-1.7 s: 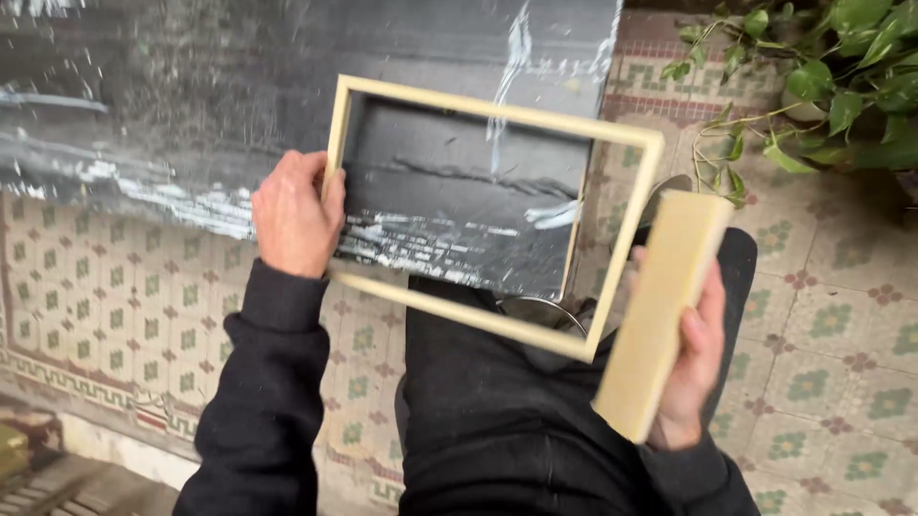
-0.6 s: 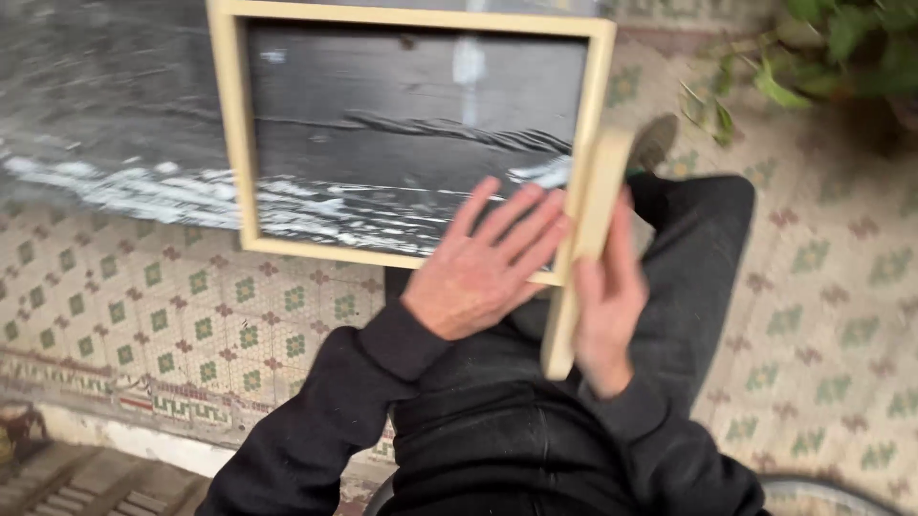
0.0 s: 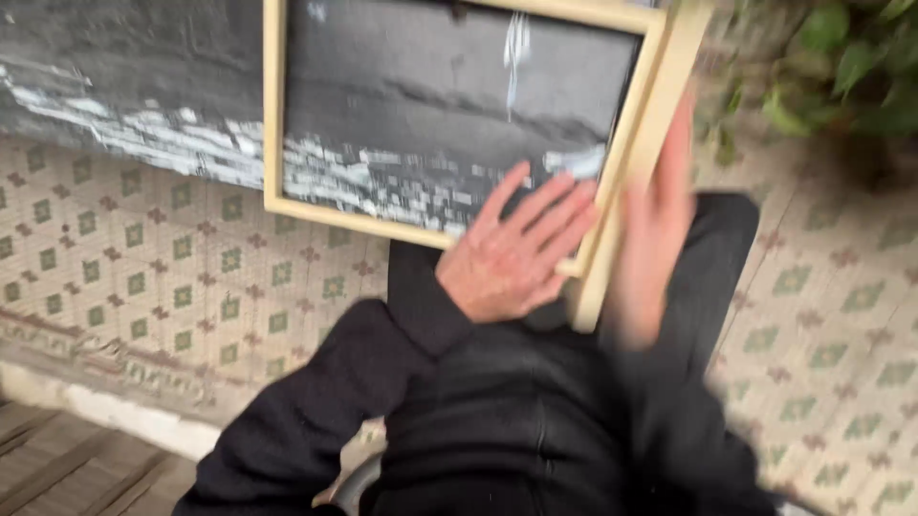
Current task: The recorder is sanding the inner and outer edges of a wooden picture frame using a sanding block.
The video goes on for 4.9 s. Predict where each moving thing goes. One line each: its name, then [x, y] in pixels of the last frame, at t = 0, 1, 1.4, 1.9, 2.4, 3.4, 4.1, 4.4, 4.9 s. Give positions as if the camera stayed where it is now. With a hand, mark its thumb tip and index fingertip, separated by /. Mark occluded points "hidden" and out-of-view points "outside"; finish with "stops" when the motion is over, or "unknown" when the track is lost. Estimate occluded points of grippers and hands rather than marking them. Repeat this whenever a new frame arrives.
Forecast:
light wooden picture frame: [448, 118] [460, 127] [464, 121] [475, 130] [474, 126] [471, 119] [453, 123] [455, 131] [453, 106]
wooden sanding block: [643, 158] [652, 144] [637, 154] [671, 15] [653, 110] [641, 119] [639, 153] [648, 139] [685, 9]
left hand: [565, 271]/[595, 200] [568, 274]/[600, 203] [572, 276]/[588, 206] [564, 273]/[576, 210] [559, 270]/[573, 206] [569, 274]/[585, 202] [566, 260]/[591, 193] stops
right hand: [628, 186]/[674, 127] [645, 144]/[693, 75] [629, 164]/[680, 91] [656, 53]/outside [647, 107]/[689, 34] [629, 132]/[688, 52] [644, 121]/[689, 56] [655, 90]/[706, 18] [685, 10]/outside

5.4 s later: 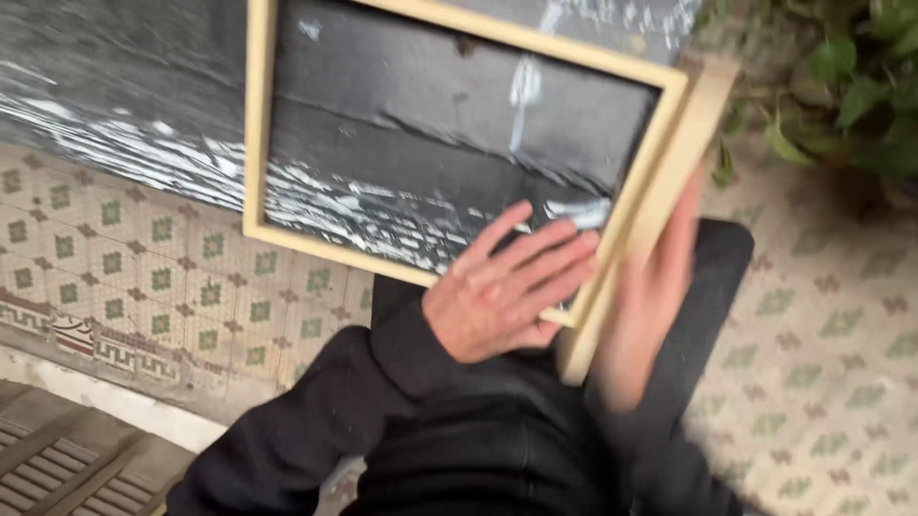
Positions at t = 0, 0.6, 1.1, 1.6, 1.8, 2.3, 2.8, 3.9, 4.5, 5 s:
light wooden picture frame: [445, 146] [456, 145] [469, 152] [483, 150] [476, 149] [451, 157] [450, 151] [446, 153] [440, 153] [445, 138]
wooden sanding block: [651, 218] [623, 254] [621, 170] [631, 138] [596, 302] [595, 316] [650, 194] [612, 290] [683, 102] [688, 129]
left hand: [552, 322]/[594, 250] [558, 328]/[596, 254] [557, 315]/[584, 250] [552, 304]/[582, 244] [556, 311]/[586, 245] [555, 322]/[590, 241] [552, 325]/[591, 234] stops
right hand: [648, 193]/[706, 132] [618, 253]/[663, 198] [635, 169]/[657, 126] [631, 153]/[670, 99] [596, 277]/[646, 210] [597, 294]/[643, 230] [641, 200]/[694, 128] [618, 271]/[673, 209] [647, 160]/[707, 86] [659, 173]/[724, 104]

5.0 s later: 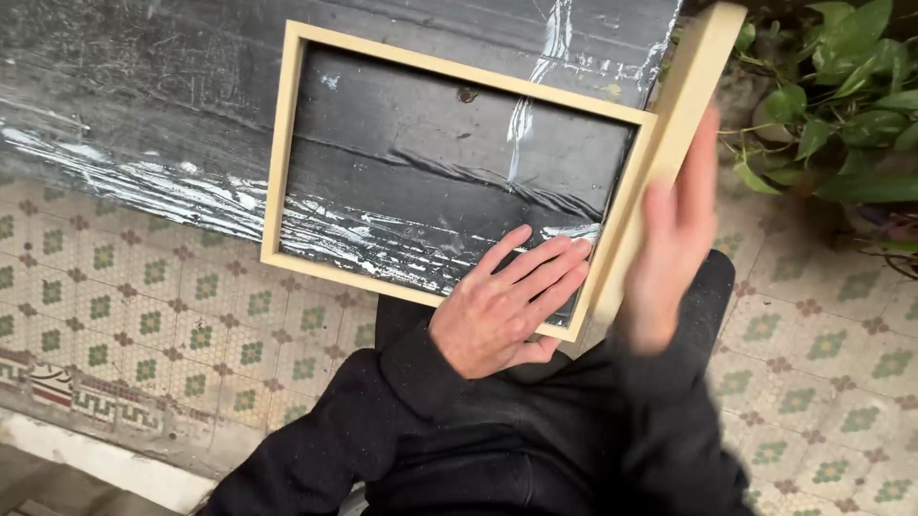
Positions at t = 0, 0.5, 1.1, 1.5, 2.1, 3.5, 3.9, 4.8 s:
light wooden picture frame: [448, 183] [445, 191] [446, 184] [447, 182] [455, 186] [510, 159] [521, 150] [507, 161]
wooden sanding block: [660, 172] [594, 310] [619, 236] [711, 215] [662, 310] [644, 323] [646, 290] [584, 354]
left hand: [551, 349]/[583, 263] [547, 348]/[577, 263] [552, 346]/[582, 263] [546, 347]/[574, 255] [564, 350]/[556, 328] [404, 129]/[390, 118] [556, 367]/[588, 281] [559, 346]/[582, 273]
right hand: [638, 209]/[688, 150] [590, 293]/[627, 228] [608, 255]/[640, 195] [712, 220]/[753, 176] [663, 306]/[688, 268] [679, 329]/[664, 249] [670, 306]/[671, 230] [589, 340]/[630, 286]

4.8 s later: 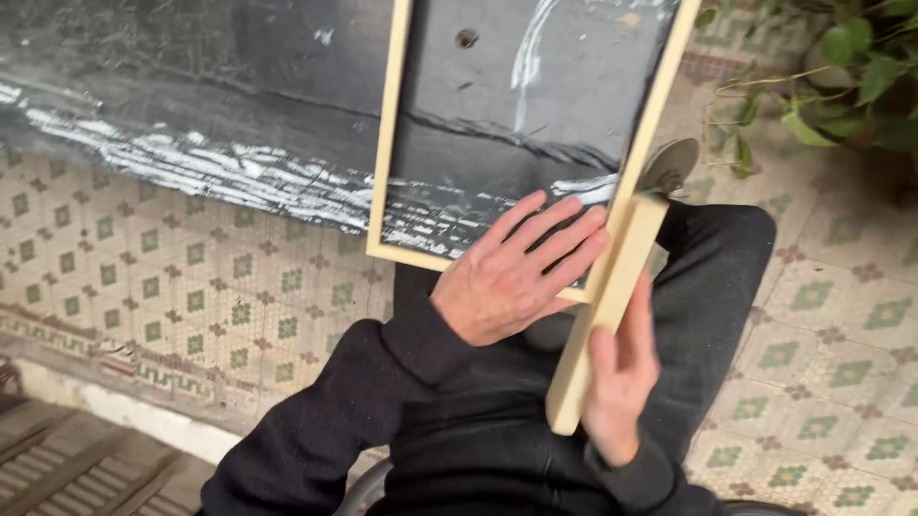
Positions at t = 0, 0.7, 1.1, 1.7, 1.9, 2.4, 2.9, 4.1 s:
light wooden picture frame: [519, 112] [521, 110] [520, 105] [522, 108] [516, 104] [518, 111] [520, 128] [526, 84]
wooden sanding block: [605, 315] [638, 198] [647, 154] [619, 264] [629, 202] [600, 310] [653, 179] outside
left hand: [580, 309]/[602, 229] [564, 304]/[605, 230] [565, 293]/[596, 221] [562, 301]/[595, 228] [564, 302]/[597, 224] [574, 303]/[600, 223] [580, 307]/[605, 219] [567, 316]/[618, 184]
right hand: [611, 300]/[657, 242] [636, 192]/[684, 134] [643, 172]/[690, 116] [613, 259]/[649, 203] [625, 210]/[653, 156] [607, 285]/[647, 233] [629, 223]/[684, 165] outside

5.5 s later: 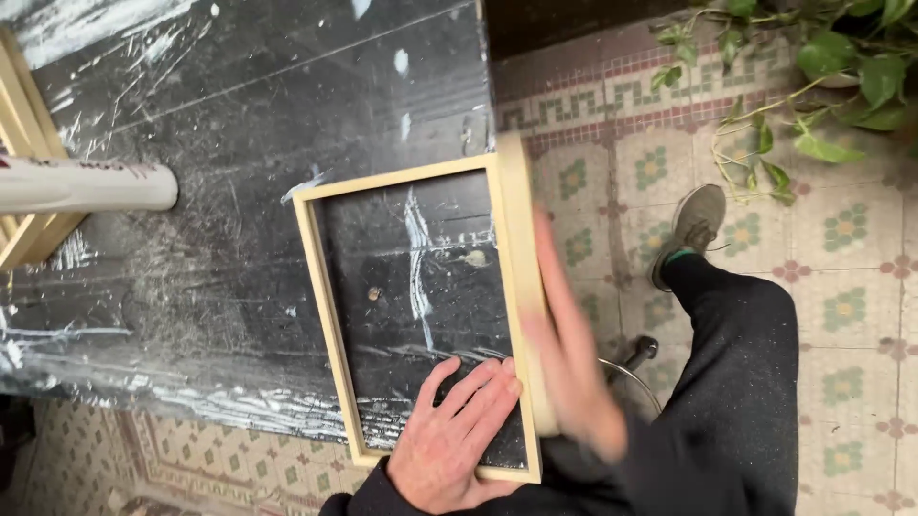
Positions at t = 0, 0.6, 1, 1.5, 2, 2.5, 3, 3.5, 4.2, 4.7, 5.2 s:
light wooden picture frame: [422, 321] [427, 313] [438, 305] [440, 308] [431, 304] [415, 310] [410, 298] [420, 295] [420, 297] [431, 302] [428, 306]
wooden sanding block: [528, 284] [555, 295] [522, 282] [533, 313] [534, 206] [516, 274] [505, 256] [526, 269] [497, 472] [537, 363] [514, 289]
left hand: [519, 483]/[512, 379] [517, 478]/[508, 356] [514, 481]/[506, 351] [516, 486]/[505, 349] [513, 480]/[510, 350] [510, 470]/[500, 345] [502, 474]/[495, 345] [507, 478]/[489, 364] [510, 477]/[492, 379] [518, 473]/[498, 377] [523, 473]/[505, 374]
right hand: [526, 285]/[541, 207] [556, 304]/[570, 233] [511, 278]/[543, 195] [521, 289]/[546, 218] [531, 233]/[549, 171] [515, 296]/[530, 231] [508, 289]/[522, 225] [519, 298]/[546, 230] [497, 433]/[511, 374] [524, 392]/[557, 327] [500, 299]/[525, 224]

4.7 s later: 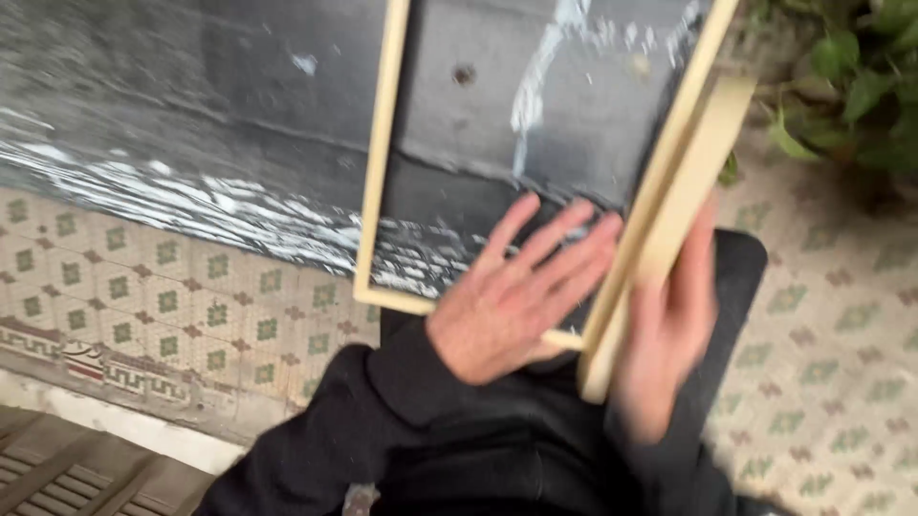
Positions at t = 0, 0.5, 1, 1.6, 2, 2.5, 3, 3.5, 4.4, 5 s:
light wooden picture frame: [528, 136] [515, 143] [513, 131] [525, 130] [522, 139] [522, 124] [526, 133] [506, 140] [526, 136] [471, 209]
wooden sanding block: [667, 236] [681, 142] [709, 91] [670, 236] [703, 139] [658, 234] [818, 59] [701, 289] [738, 305] [727, 368]
left hand: [561, 355]/[609, 243] [563, 356]/[605, 243] [562, 356]/[609, 244] [566, 366]/[611, 252] [560, 359]/[612, 247] [566, 364]/[609, 248] [565, 370]/[612, 251] [567, 349]/[610, 334] outside [307, 116]/[283, 111]
right hand: [644, 264]/[703, 203] [672, 146]/[740, 61] [671, 143]/[726, 66] [669, 217]/[737, 138] [683, 152]/[758, 60] [636, 251]/[692, 180] outside [702, 288]/[732, 249] [735, 309]/[774, 265] [774, 387]/[730, 286]

